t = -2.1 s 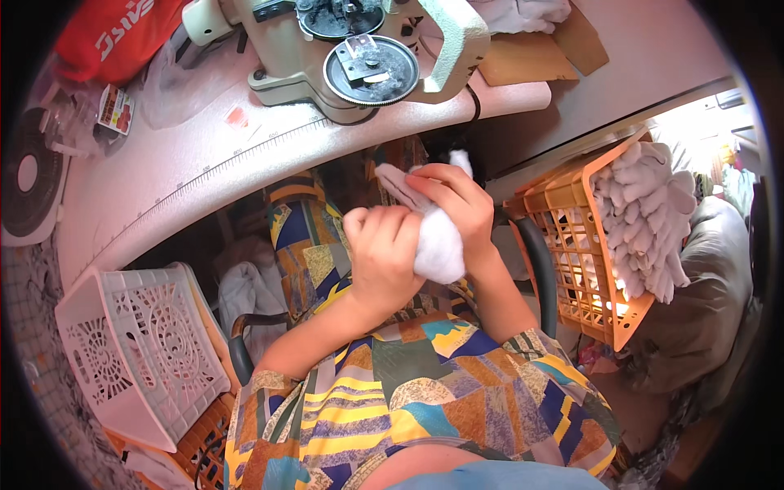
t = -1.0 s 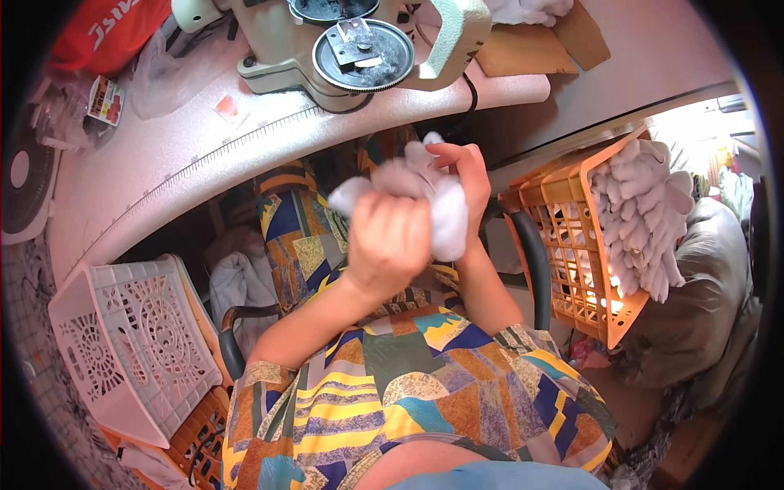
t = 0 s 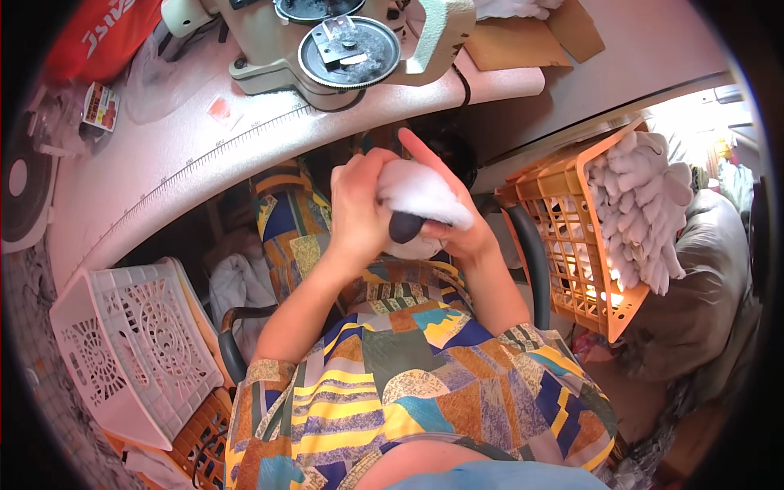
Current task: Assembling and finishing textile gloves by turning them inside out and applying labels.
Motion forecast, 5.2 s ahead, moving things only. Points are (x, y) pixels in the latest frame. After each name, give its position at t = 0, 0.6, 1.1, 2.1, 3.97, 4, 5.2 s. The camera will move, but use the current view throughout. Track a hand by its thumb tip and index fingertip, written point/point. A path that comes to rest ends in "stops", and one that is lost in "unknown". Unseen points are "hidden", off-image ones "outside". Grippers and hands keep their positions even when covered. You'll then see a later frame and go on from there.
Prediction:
white fleece glove with black lining: (419, 202) (428, 181) (415, 167) (418, 224) (396, 196) (396, 196) (402, 208)
left hand: (390, 194)/(394, 167) (423, 214)/(434, 190) (429, 211)/(417, 193) (413, 192)/(409, 171) (250, 155)/(249, 152) (287, 170)/(289, 166) (394, 177)/(392, 170)
right hand: (421, 229)/(408, 133) (433, 167)/(452, 130) (411, 200)/(429, 190) (432, 212)/(439, 103) (465, 203)/(468, 192) (461, 206)/(462, 194) (444, 195)/(445, 191)

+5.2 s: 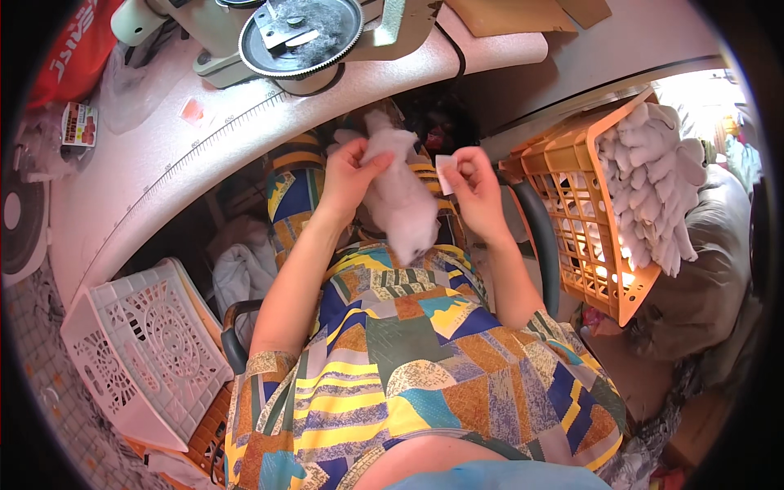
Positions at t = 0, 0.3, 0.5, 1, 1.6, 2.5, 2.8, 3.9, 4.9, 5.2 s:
white fleece glove with black lining: (398, 190) (392, 184) (400, 185) (406, 179) (403, 138) (366, 191) (351, 190) (357, 200) (267, 118) (244, 74)
small white label: (446, 174) (441, 169) (431, 148) (428, 146) (499, 87) (391, 149) (385, 173) (379, 176) (281, 121) (249, 105)
left hand: (389, 156)/(386, 148) (374, 122)/(375, 126) (382, 122)/(382, 126) (395, 130)/(385, 120) (363, 171)/(360, 138) (358, 151)/(363, 151) (353, 149)/(361, 152) (351, 157)/(357, 162) (277, 87)/(272, 82) (220, 73)/(211, 79)
right hand: (444, 173)/(444, 169) (439, 218)/(436, 173) (420, 216)/(422, 160) (434, 192)/(422, 145) (442, 143)/(482, 66) (385, 153)/(389, 126) (388, 175)/(386, 162) (370, 162)/(384, 143) (349, 86)/(354, 65) (330, 30)/(324, 19)

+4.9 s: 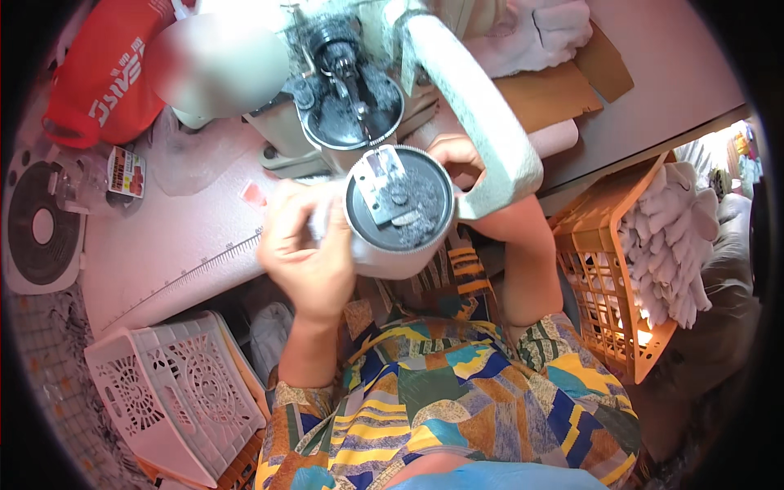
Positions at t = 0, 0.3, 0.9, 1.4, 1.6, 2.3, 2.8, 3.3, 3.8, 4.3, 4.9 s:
white fleece glove with black lining: (333, 220) (314, 183) (386, 151) (412, 145) (453, 216) (692, 278) (687, 242) stops
small white label: (356, 240) (329, 225) hidden hidden hidden hidden hidden hidden hidden hidden hidden
white fleece glove: (527, 39) (527, 39) (527, 39) (527, 39) (527, 39) (527, 39) (527, 39) (511, 31) (628, 175) (493, 273) (566, 266)
left hand: (346, 197)/(342, 193) (298, 187)/(290, 194) (327, 184)/(320, 187) (322, 185)/(323, 188) (306, 198)/(315, 197) (410, 253)/(411, 250) (407, 262)/(406, 262) (401, 262)/(400, 263) (479, 295)/(479, 259) (460, 242)/(466, 224) (493, 293)/(487, 239)
right hand: (412, 203)/(414, 179) (401, 158)/(393, 142) (427, 124)/(416, 112) (404, 142)/(395, 130) (423, 168)/(410, 141) (720, 296)/(723, 286) (596, 318)/(593, 313) (510, 40)/(507, 49) (587, 201)/(613, 177) (495, 275)/(536, 220) (574, 199)/(560, 208)

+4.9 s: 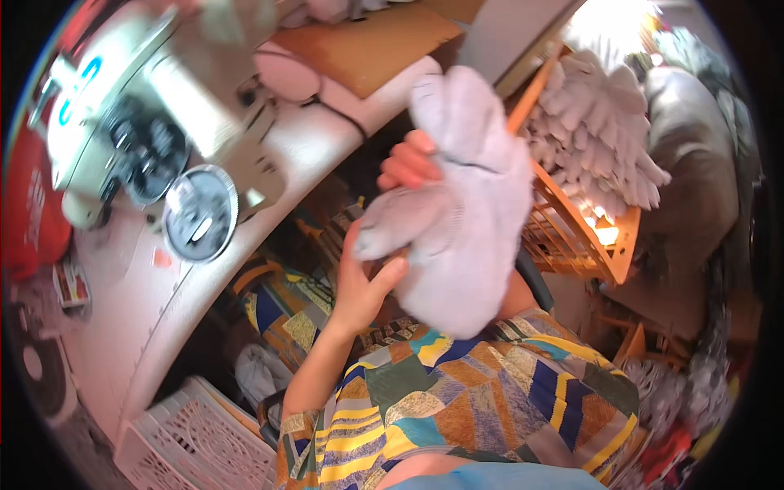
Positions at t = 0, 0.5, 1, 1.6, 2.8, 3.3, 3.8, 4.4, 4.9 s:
white fleece glove: (459, 208) (402, 203) (341, 143) (395, 9) outside stops
bundle of white gloves: hidden hidden hidden outside outside outside outside hidden (344, 11)
left hand: (402, 264)/(379, 212) (351, 237)/(326, 215) (295, 194)/(276, 173) (363, 202)/(340, 155) (305, 289)/(304, 276) (312, 288)/(314, 273) (317, 280)/(319, 268) (422, 152)/(419, 102) (365, 35)/(360, 29)
right hand: (449, 131)/(431, 149) (419, 236)/(382, 240) (428, 145)/(379, 145) (375, 65)/(392, 59) (344, 16)/outside outside outside unknown

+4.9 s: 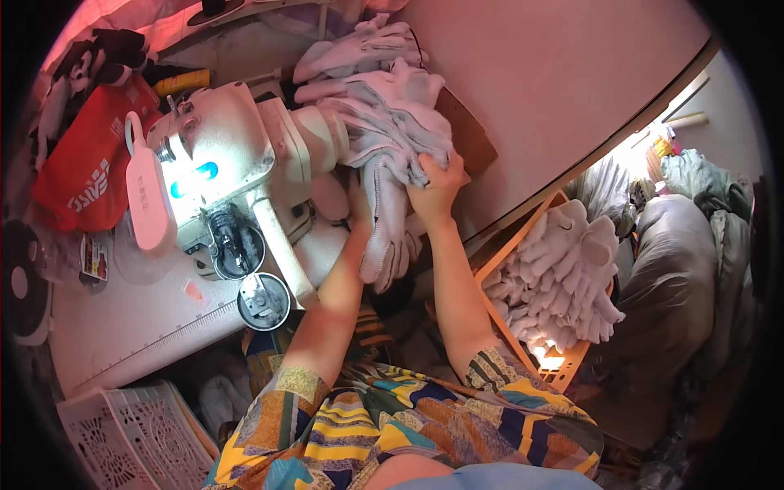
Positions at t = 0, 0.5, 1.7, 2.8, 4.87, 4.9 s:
bundle of white gloves: (392, 153) (438, 41) (394, 260) stops
white fleece glove with black lining: hidden hidden (427, 146) (466, 244) (369, 354) (369, 356)
left hand: (400, 170)/(398, 162) (407, 214)/(392, 181) (397, 215)/(377, 179) (404, 260)/(410, 228) (384, 379)/(331, 351) (383, 375)/(337, 352)
right hand: (405, 166)/(420, 150) (492, 20)/(507, 6) (423, 196)/(440, 193) (499, 258)/(497, 244) (394, 350)/(393, 347) (390, 353)/(390, 350)

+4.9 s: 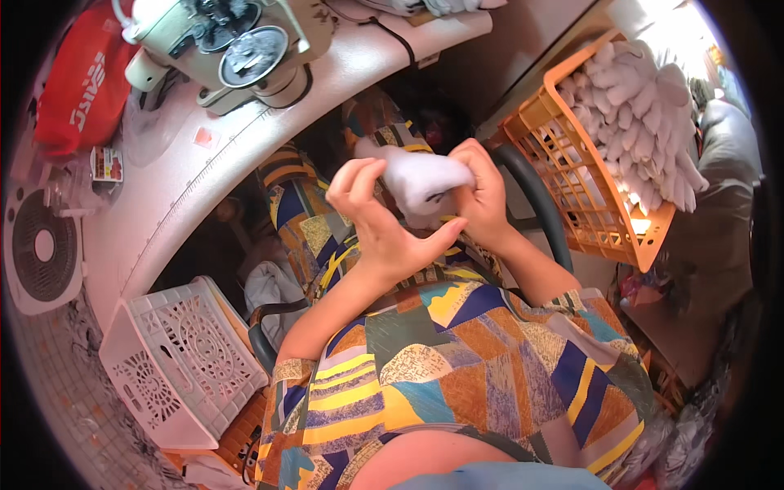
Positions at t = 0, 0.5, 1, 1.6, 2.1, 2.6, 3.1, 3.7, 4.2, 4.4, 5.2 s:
white fleece glove with black lining: (419, 181) (407, 152) (404, 121) (410, 159) (401, 202) (392, 198) (380, 180) (396, 143) (372, 147) (362, 187) (368, 159)
left hand: (440, 203)/(369, 158) (413, 196)/(422, 171) (387, 141)/(361, 137) (390, 199)/(399, 159) (348, 178)/(379, 163) (340, 180)/(374, 152) (367, 193)/(360, 154) (395, 166)/(380, 170) (366, 154)/(339, 157) (338, 154)/(325, 139) (370, 175)/(364, 161)
right hand: (448, 174)/(448, 171) (421, 152)/(420, 134) (428, 149)/(437, 113) (429, 140)/(422, 109) (434, 150)/(422, 150) (460, 189)/(428, 157) (439, 191)/(420, 136) (394, 128)/(409, 120) (380, 154)/(382, 91) (373, 216)/(329, 134) (369, 156)/(356, 127)

